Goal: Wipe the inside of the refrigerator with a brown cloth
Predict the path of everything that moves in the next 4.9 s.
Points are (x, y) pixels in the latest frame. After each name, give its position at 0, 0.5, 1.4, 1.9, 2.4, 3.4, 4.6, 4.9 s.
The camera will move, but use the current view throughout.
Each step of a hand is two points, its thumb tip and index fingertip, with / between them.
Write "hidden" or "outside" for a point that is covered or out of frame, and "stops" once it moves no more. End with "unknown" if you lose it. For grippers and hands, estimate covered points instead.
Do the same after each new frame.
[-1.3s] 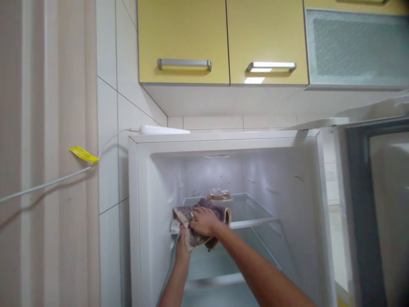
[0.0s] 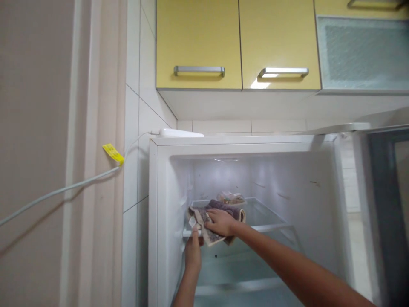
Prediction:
brown cloth: (216, 222) (273, 223) (205, 209) (187, 202) (185, 200) (187, 196) (187, 206) (174, 227)
left hand: (194, 226)/(202, 233) (195, 226)/(201, 235) (197, 223)/(206, 234) (226, 242)/(228, 243) (197, 201)/(199, 189) (197, 203)/(196, 196) (202, 223)/(199, 215) (186, 237)/(191, 218)
right hand: (205, 224)/(204, 217) (256, 217)/(258, 219) (208, 200)/(201, 202) (184, 184)/(181, 187) (204, 196)/(204, 187) (275, 223)/(270, 219) stops

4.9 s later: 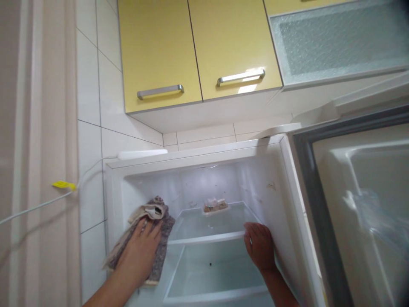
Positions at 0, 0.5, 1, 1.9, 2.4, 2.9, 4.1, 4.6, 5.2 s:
brown cloth: (143, 241) (157, 199) (165, 194) (161, 197) (176, 194) hidden (163, 212) (170, 201) (177, 191)
left hand: (154, 250)/(163, 231) (161, 200)/(165, 196) (172, 192)/(172, 190) (170, 202)/(172, 191) (182, 198)/(186, 195) unknown

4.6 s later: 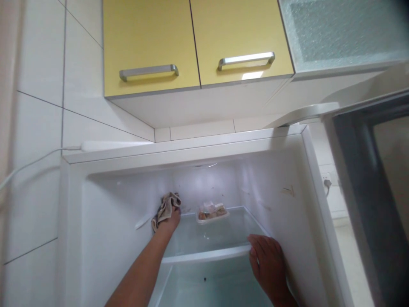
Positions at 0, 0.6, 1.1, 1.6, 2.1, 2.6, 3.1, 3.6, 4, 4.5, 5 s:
brown cloth: (157, 207) (167, 195) (185, 193) (219, 184) (223, 188) (189, 190) (184, 203) (183, 193) (189, 203) (185, 197) (220, 192)

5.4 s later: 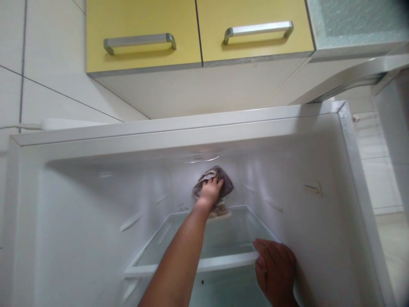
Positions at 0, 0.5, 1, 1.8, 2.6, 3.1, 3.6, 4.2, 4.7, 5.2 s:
brown cloth: (213, 185) (175, 190) (179, 203) (178, 192) (224, 180) (192, 178) (215, 182) (265, 191) (295, 208) (302, 217)
left hand: (217, 188)/(222, 181) (180, 188)/(179, 183) (185, 209)/(185, 201) (180, 183)/(172, 182) (233, 186)/(239, 180) (200, 180)/(195, 168) unknown
right hand: (261, 257)/(253, 246) (261, 257)/(254, 246) (261, 257)/(253, 247) (261, 256)/(253, 246) (261, 256)/(253, 245) (261, 256)/(252, 245) (261, 255)/(252, 244) (262, 255)/(253, 245) (282, 288)/(257, 269) (269, 219)/(262, 192)

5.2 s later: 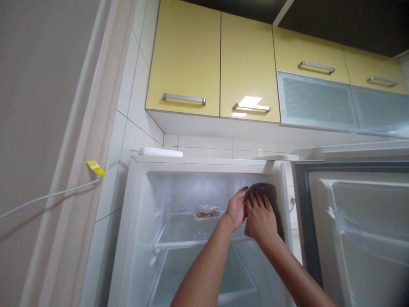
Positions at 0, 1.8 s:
left hand: (245, 194)/(250, 188) (179, 248)/(179, 240)

